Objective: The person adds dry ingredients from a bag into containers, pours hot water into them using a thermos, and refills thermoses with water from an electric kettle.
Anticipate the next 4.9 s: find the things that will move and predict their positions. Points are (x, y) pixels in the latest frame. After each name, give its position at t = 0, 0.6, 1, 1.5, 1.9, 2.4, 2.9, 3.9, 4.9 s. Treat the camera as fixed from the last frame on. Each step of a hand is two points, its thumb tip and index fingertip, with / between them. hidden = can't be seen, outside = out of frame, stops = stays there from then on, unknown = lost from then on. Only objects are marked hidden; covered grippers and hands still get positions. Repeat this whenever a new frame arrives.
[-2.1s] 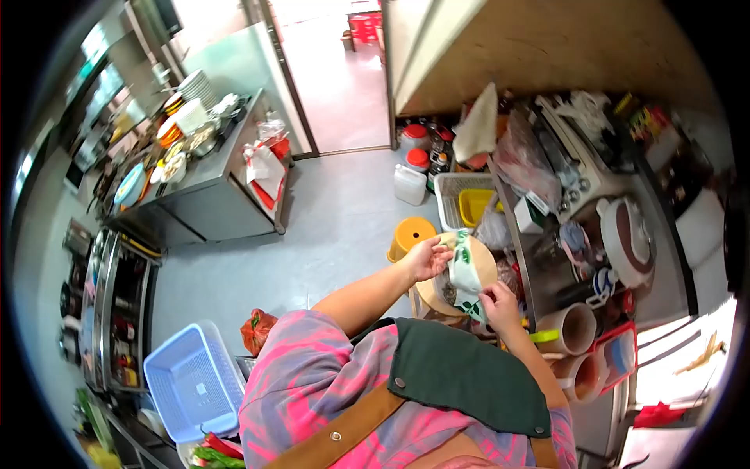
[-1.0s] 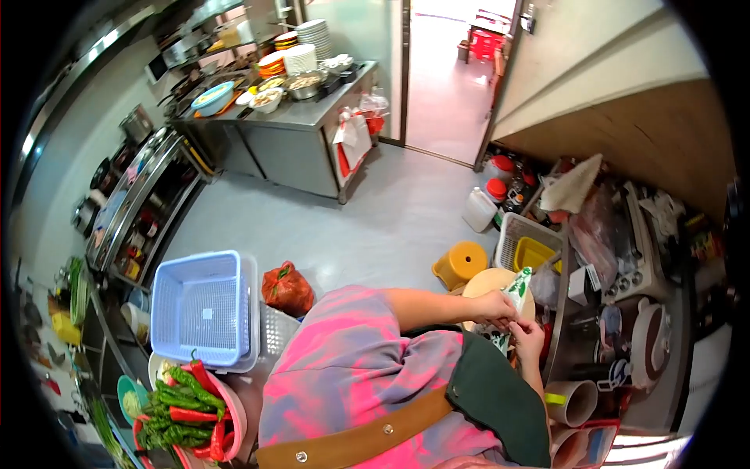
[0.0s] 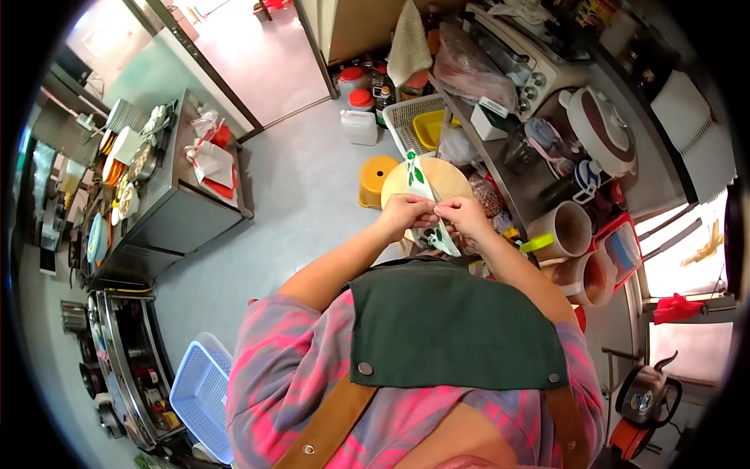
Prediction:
leaf-print bag of dried herbs: (427, 211) (424, 212) (433, 212) (455, 199) (454, 200) (456, 203) (460, 201) (463, 200) (456, 207)
left hand: (430, 201)/(433, 206) (428, 204)/(427, 208) (439, 201)/(436, 210) (436, 194)/(436, 202) (438, 197)/(435, 203) (439, 193)/(436, 198) (444, 191)/(440, 196) (446, 192)/(442, 198) (439, 194)/(433, 200)
right hand: (436, 208)/(435, 210) (432, 209)/(433, 213) (440, 209)/(442, 207) (479, 187)/(484, 189) (445, 205)/(444, 201) (458, 203)/(446, 185) (470, 185)/(469, 179) (497, 191)/(494, 183) (453, 207)/(454, 188)

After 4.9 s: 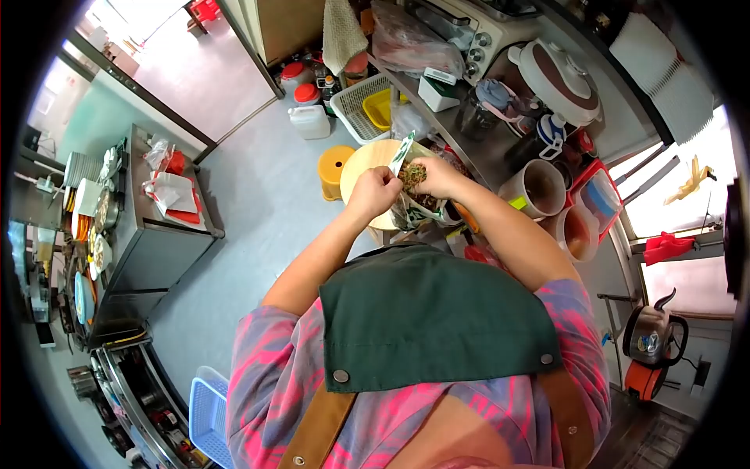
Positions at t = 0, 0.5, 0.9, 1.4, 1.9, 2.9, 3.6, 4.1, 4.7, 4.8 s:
leaf-print bag of dried herbs: (416, 191) (422, 193) (421, 187) (434, 188) (425, 191) (385, 213) (392, 215) (399, 219) (414, 234) (423, 234)
left hand: (395, 182)/(390, 188) (400, 182)/(395, 187) (400, 178)/(393, 185) (410, 179)/(418, 174) (398, 173)/(399, 171) (351, 194)/(350, 193) (378, 201)/(375, 198) (389, 205)/(391, 199) (390, 227)/(392, 225) (396, 229)/(400, 228)
right hand: (413, 192)/(411, 171) (425, 172)/(423, 161) (567, 182)/(570, 166) (586, 227)/(586, 223) (438, 224)/(449, 214) (433, 201)/(438, 198) (421, 202)/(427, 198) (413, 204)/(417, 201) (447, 230)/(446, 225) (448, 234)/(451, 223)

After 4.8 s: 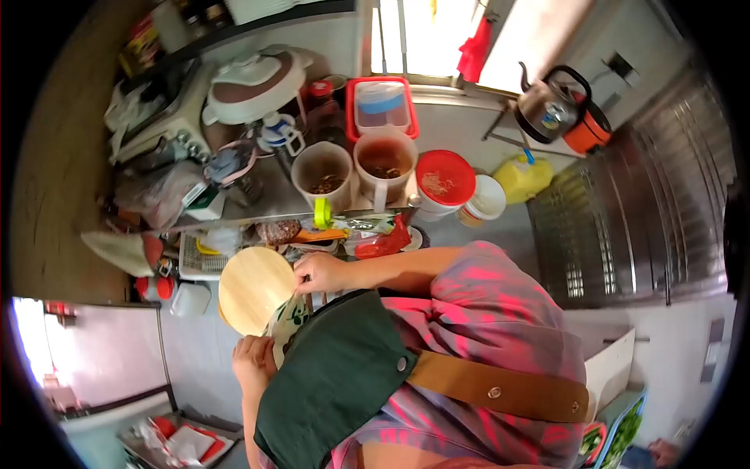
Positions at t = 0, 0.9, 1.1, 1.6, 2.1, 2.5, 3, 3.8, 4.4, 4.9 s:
leaf-print bag of dried herbs: (287, 321) (320, 267) (321, 252) (272, 247) (274, 241) hidden hidden hidden hidden hidden
plastic pitcher with green handle: (322, 175) (322, 175) (322, 175) (322, 175) (322, 175) (322, 175) (322, 175) (322, 175) (321, 182) (277, 245)
plastic pitcher with white handle: (384, 164) (384, 164) (384, 164) (384, 164) (384, 164) (384, 164) (384, 164) (384, 164) (387, 171) (355, 224)
left hand: (269, 343)/(268, 341) (282, 374)/(276, 366) (292, 369)/(287, 361) (292, 380)/(289, 373) (297, 394)/(292, 389) (298, 400)/(291, 394) (285, 318)/(280, 307) (400, 221)/(367, 200) (377, 205)/(366, 199) (340, 267)/(331, 268)
right hand: (303, 297)/(297, 287) (328, 234)/(332, 242) (338, 219)/(337, 227) (299, 230)/(294, 234) (304, 218)/(304, 226) (305, 206)/(302, 206) (399, 274)/(402, 277) (547, 112)/(568, 108) (465, 91)/(461, 74) (384, 69)/(375, 68)

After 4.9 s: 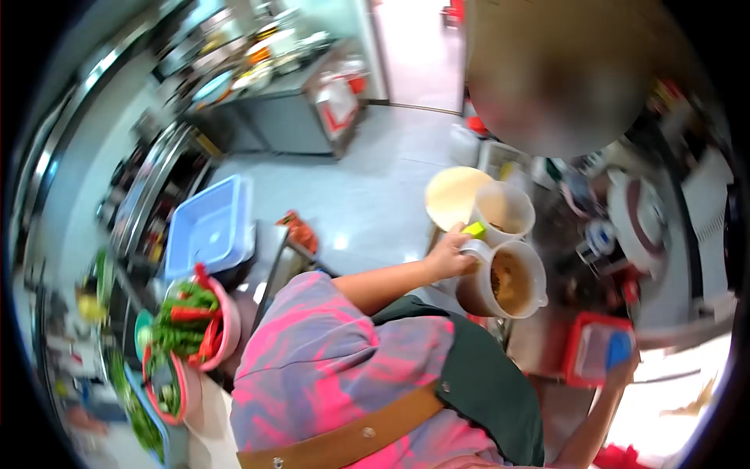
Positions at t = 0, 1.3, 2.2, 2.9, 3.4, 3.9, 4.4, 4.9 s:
plastic pitcher with green handle: (503, 212) (331, 87) (380, 19) outside outside (457, 0) (478, 7) (477, 7)
plastic pitcher with white handle: (506, 280) (343, 100) (382, 21) outside (417, 0) (458, 2) (479, 10) (480, 10)
blue pitcher lid: (619, 351) (449, 138) (428, 40) (439, 13) (460, 28) (482, 27) (493, 14) (493, 14)
clear pitcher lid: hidden (429, 139) hidden hidden (453, 26) (476, 24) (492, 22) (492, 22)
left hand: (474, 256)/(475, 249) (324, 102)/(324, 100) (372, 21)/(371, 20) outside outside outside (472, 7)/(472, 6) (466, 8)/(469, 7)
right hand: (634, 350)/(637, 343) (440, 135)/(446, 132) (405, 31)/(404, 34) (429, 17)/(428, 19) (457, 23)/(458, 26) (480, 22)/(480, 24) (482, 10)/(483, 15) (503, 9)/(506, 9)

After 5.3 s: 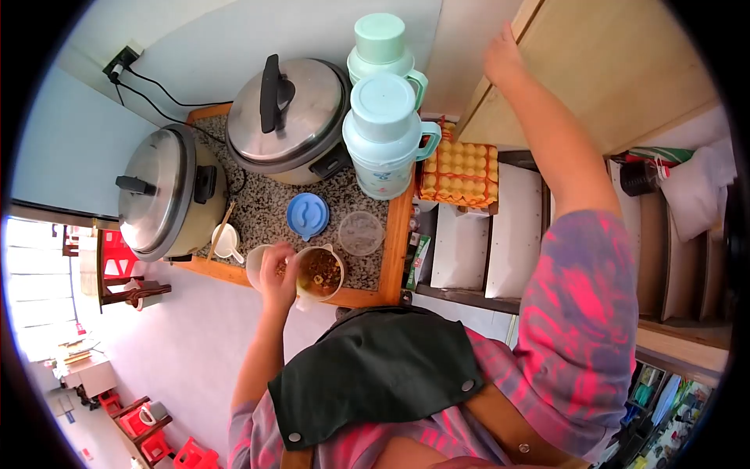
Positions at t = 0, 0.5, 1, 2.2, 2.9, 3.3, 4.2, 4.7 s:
light blue thermos: (383, 147) (383, 147) (406, 154) hidden (116, 304) (91, 277) (78, 239) (75, 244)
light blue thermos cap: (383, 103) (392, 97) (321, 203) hidden hidden hidden hidden hidden
white thermos stopper: hidden hidden (381, 113) hidden (88, 349) (94, 345) (90, 302) (90, 281)
light wooden door: (598, 76) (616, 163) (616, 163) hidden hidden hidden hidden hidden
left hand: (297, 259)/(290, 253) (406, 114)/(377, 66) (332, 212)/(300, 191) unknown
right hand: (498, 63)/(499, 59) (436, 113)/(433, 126) (441, 142)/(442, 141) unknown

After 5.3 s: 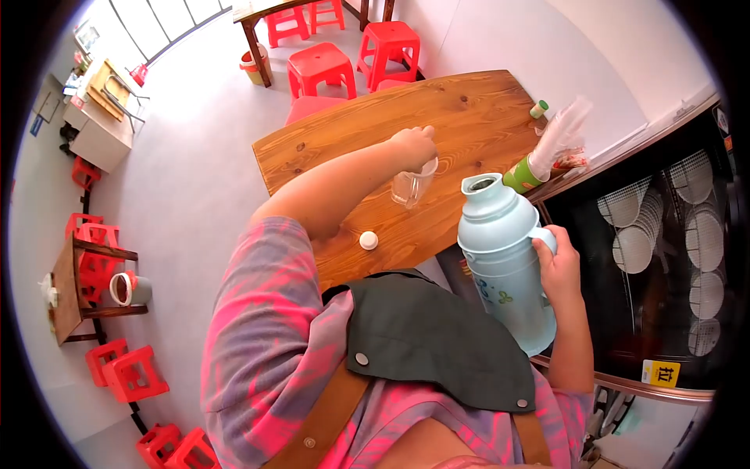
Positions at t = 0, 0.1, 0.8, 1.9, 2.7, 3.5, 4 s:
light blue thermos: (505, 260) (502, 256) (496, 235) (481, 224) (484, 220) (487, 218) (492, 221)
white teapot lid: (427, 162) (428, 162) (424, 164) (359, 138) (277, 197) (285, 194) (304, 189)
left hand: (417, 168)/(429, 159) (416, 166)/(426, 158) (410, 164)/(426, 151) (343, 147)/(345, 139) (267, 205)/(267, 192) (273, 205)/(271, 189) (291, 199)/(289, 183)
right hand: (536, 240)/(544, 231) (533, 234)/(542, 226) (514, 198)/(525, 195) (471, 167)/(488, 165) (467, 157)/(484, 150) (470, 155)/(487, 146) (473, 154)/(490, 150)

